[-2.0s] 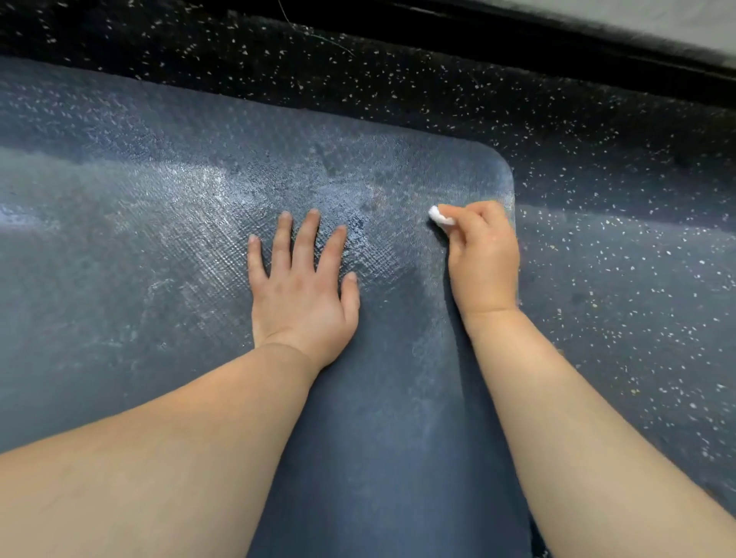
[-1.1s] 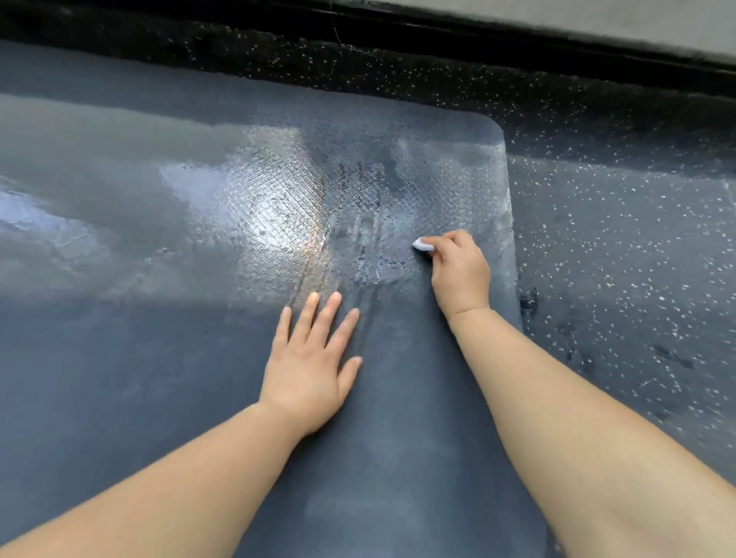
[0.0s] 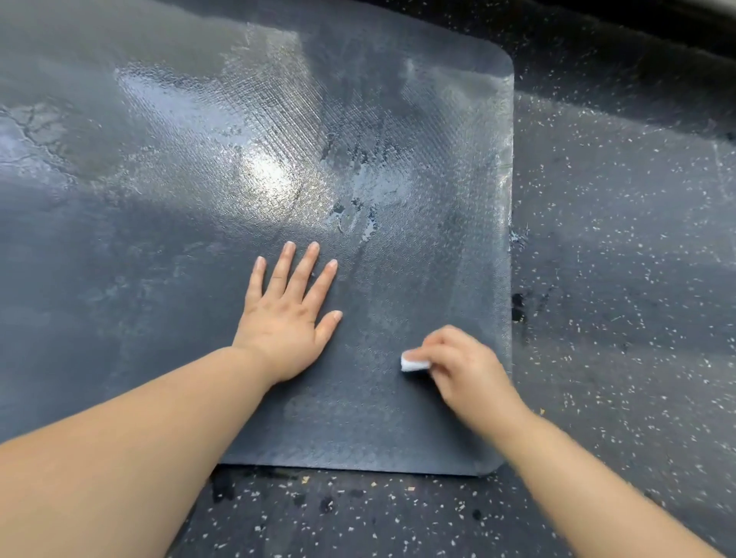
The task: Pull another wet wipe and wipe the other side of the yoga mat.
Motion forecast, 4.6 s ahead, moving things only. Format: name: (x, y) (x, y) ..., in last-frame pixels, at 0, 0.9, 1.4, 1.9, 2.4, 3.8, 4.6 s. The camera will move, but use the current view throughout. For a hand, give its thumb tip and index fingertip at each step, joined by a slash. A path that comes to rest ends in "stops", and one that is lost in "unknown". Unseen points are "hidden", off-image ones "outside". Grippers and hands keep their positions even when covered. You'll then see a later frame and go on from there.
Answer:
white wet wipe: (414, 362) (450, 272) (403, 400) (368, 464) (395, 417) (279, 418) (335, 311)
left hand: (339, 307)/(330, 253) (313, 369)/(303, 322) (301, 388)/(290, 344) (304, 391)/(294, 333) (299, 385)/(297, 326) (265, 401)/(259, 359) (229, 325)/(247, 278)
right hand: (436, 365)/(412, 359) (464, 281)/(447, 266) (426, 413)/(400, 396) (391, 467)/(369, 460) (411, 430)/(392, 419) (293, 412)/(275, 410) (354, 322)/(328, 309)

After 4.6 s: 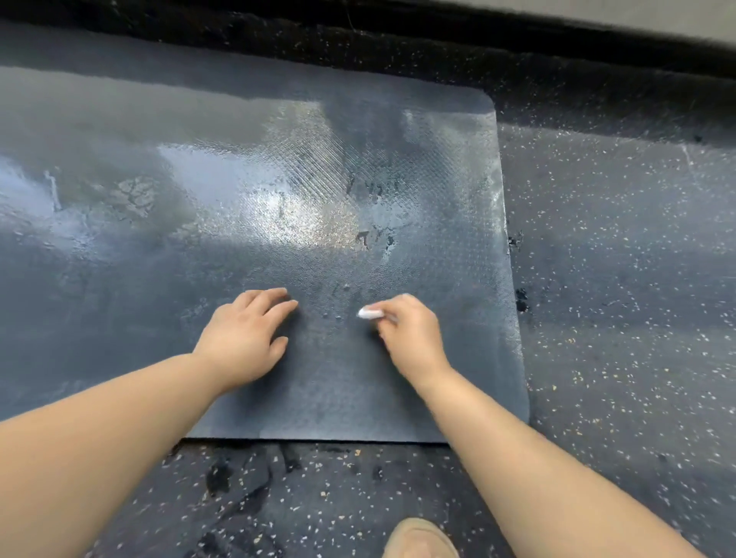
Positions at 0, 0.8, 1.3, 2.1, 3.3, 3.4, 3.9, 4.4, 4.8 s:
white wet wipe: (370, 313) (352, 290) (374, 275) (383, 276) (351, 352) (426, 331) (366, 298) (359, 261) (439, 219)
left hand: (288, 330)/(297, 293) (271, 318)/(283, 287) (263, 316)/(277, 281) (254, 320)/(268, 295) (274, 302)/(286, 270) (271, 295)/(282, 263) (302, 251)/(307, 222) (308, 238)/(311, 209) (308, 236)/(311, 210)
right hand: (386, 320)/(364, 312) (361, 285)/(340, 296) (374, 280)/(373, 282) (378, 275)/(382, 275) (347, 352)/(344, 350) (422, 328)/(424, 327) (363, 302)/(355, 296) (362, 266)/(355, 262) (442, 217)/(443, 218)

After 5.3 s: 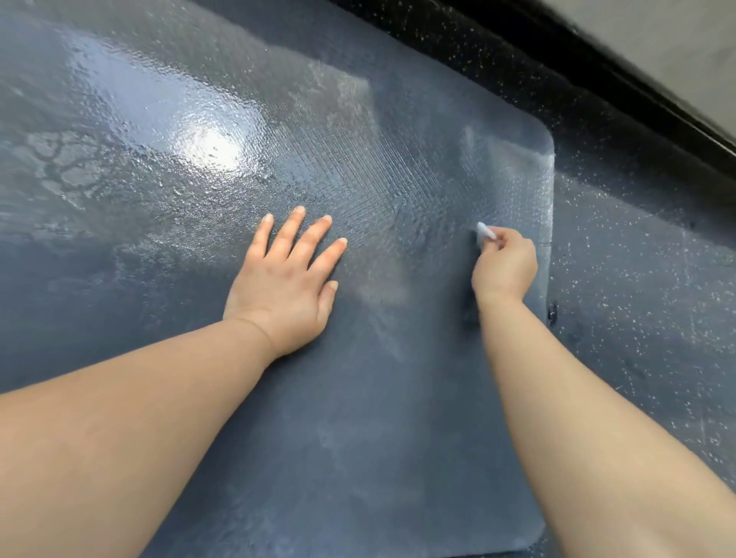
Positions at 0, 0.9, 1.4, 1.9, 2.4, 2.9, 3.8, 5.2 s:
white wet wipe: (484, 234) (408, 209) (493, 186) (478, 149) (349, 153) (404, 108) (452, 93) (466, 81)
left hand: (337, 275)/(343, 228) (326, 231)/(320, 179) (327, 229)/(320, 177) (326, 230)/(310, 190) (326, 232)/(308, 199) stops
right hand: (494, 231)/(486, 229) (417, 217)/(410, 207) (502, 187)/(494, 186) (479, 150)/(472, 147) (358, 156)/(350, 149) (410, 108)/(401, 114) (466, 82)/(470, 68) (471, 66)/(465, 84)

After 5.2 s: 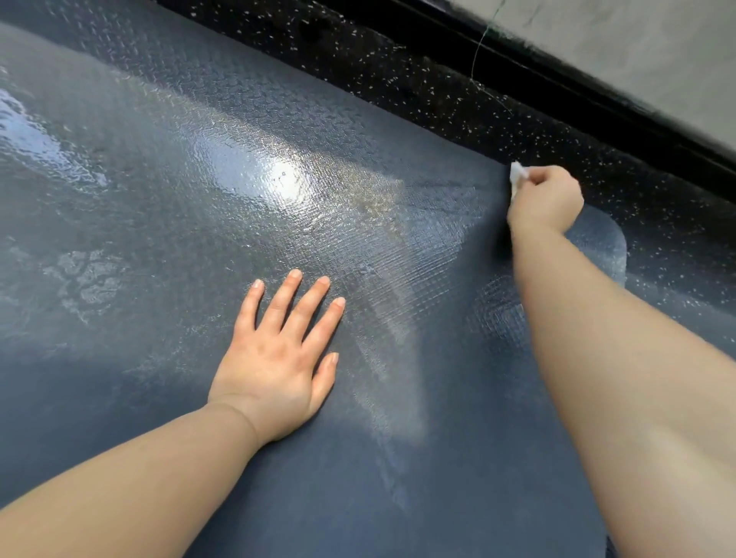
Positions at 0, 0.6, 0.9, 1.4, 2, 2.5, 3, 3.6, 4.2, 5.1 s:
white wet wipe: (517, 176) (447, 169) (449, 177) (492, 177) (476, 209) (417, 276) (217, 447) (187, 515) (241, 484) outside
left hand: (331, 352)/(325, 307) (329, 353)/(325, 308) (330, 352)/(325, 309) (331, 352)/(325, 309) (332, 352)/(326, 306) (332, 351)/(330, 292) (223, 370)/(255, 312) (199, 428)/(235, 354) (181, 472)/(222, 383) (184, 526)/(235, 456)
right hand: (524, 162)/(517, 178) (459, 161)/(451, 156) (452, 164)/(453, 175) (502, 182)/(492, 179) (493, 204)/(481, 197) (412, 279)/(416, 256) (232, 449)/(218, 430) (210, 525)/(188, 512) (259, 509)/(247, 495) outside

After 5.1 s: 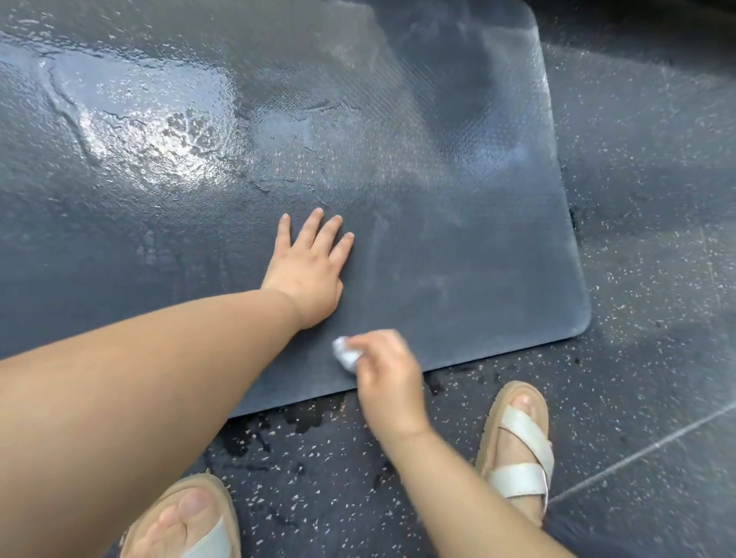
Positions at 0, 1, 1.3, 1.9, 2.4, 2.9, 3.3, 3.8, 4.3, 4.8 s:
white wet wipe: (346, 353) (433, 326) (432, 317) (341, 303) (363, 277) (422, 215) (416, 194) (309, 204) (384, 145) (415, 112)
left hand: (339, 268)/(348, 223) (352, 274)/(355, 229) (350, 275)/(356, 230) (337, 263)/(345, 224) (319, 243)/(322, 203) (300, 225)/(299, 184) (297, 222)/(304, 184) (294, 204)/(293, 144) (280, 207)/(268, 173) (278, 210)/(250, 167)
right hand: (364, 358)/(343, 349) (444, 325)/(434, 313) (432, 326)/(431, 309) (346, 302)/(337, 293) (368, 285)/(359, 280) (431, 225)/(420, 214) (419, 195)/(410, 191) (317, 210)/(307, 207) (391, 153)/(383, 144) (416, 106)/(413, 111)

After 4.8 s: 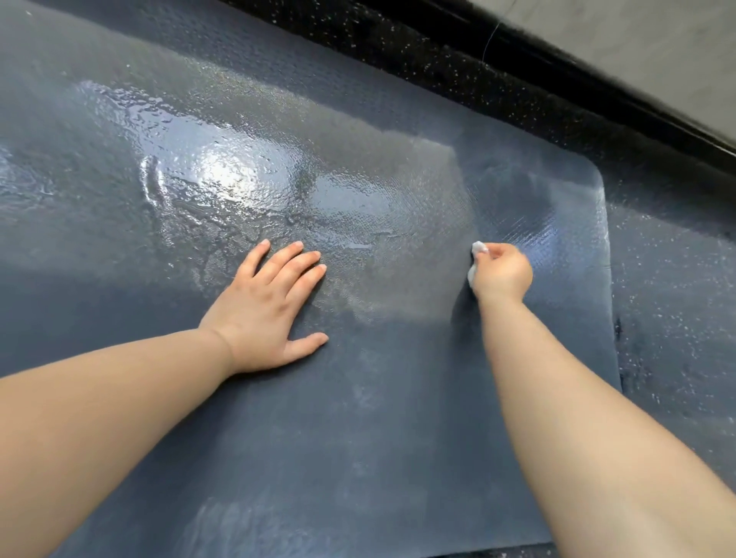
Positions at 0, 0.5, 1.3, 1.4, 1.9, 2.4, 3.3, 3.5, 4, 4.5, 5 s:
white wet wipe: (477, 252) (424, 215) (479, 209) (475, 208) (487, 158) (369, 158) (456, 106) (406, 98) (409, 92) (399, 105) (347, 307)
left hand: (325, 336)/(306, 277) (322, 332)/(303, 282) (361, 252)/(338, 199) (360, 254)/(333, 204) (355, 260)/(324, 220) (355, 262)/(327, 222) (354, 263)/(327, 221) (354, 264)/(327, 222) (352, 264)/(325, 221) (352, 260)/(323, 218) (342, 243)/(330, 198)
right hand: (480, 248)/(476, 249) (425, 214)/(421, 213) (481, 205)/(476, 206) (474, 209)/(469, 209) (489, 153)/(482, 152) (369, 157)/(364, 149) (456, 95)/(449, 102) (422, 107)/(404, 96) (412, 90)/(402, 88) (402, 101)/(393, 100) (358, 311)/(352, 315)

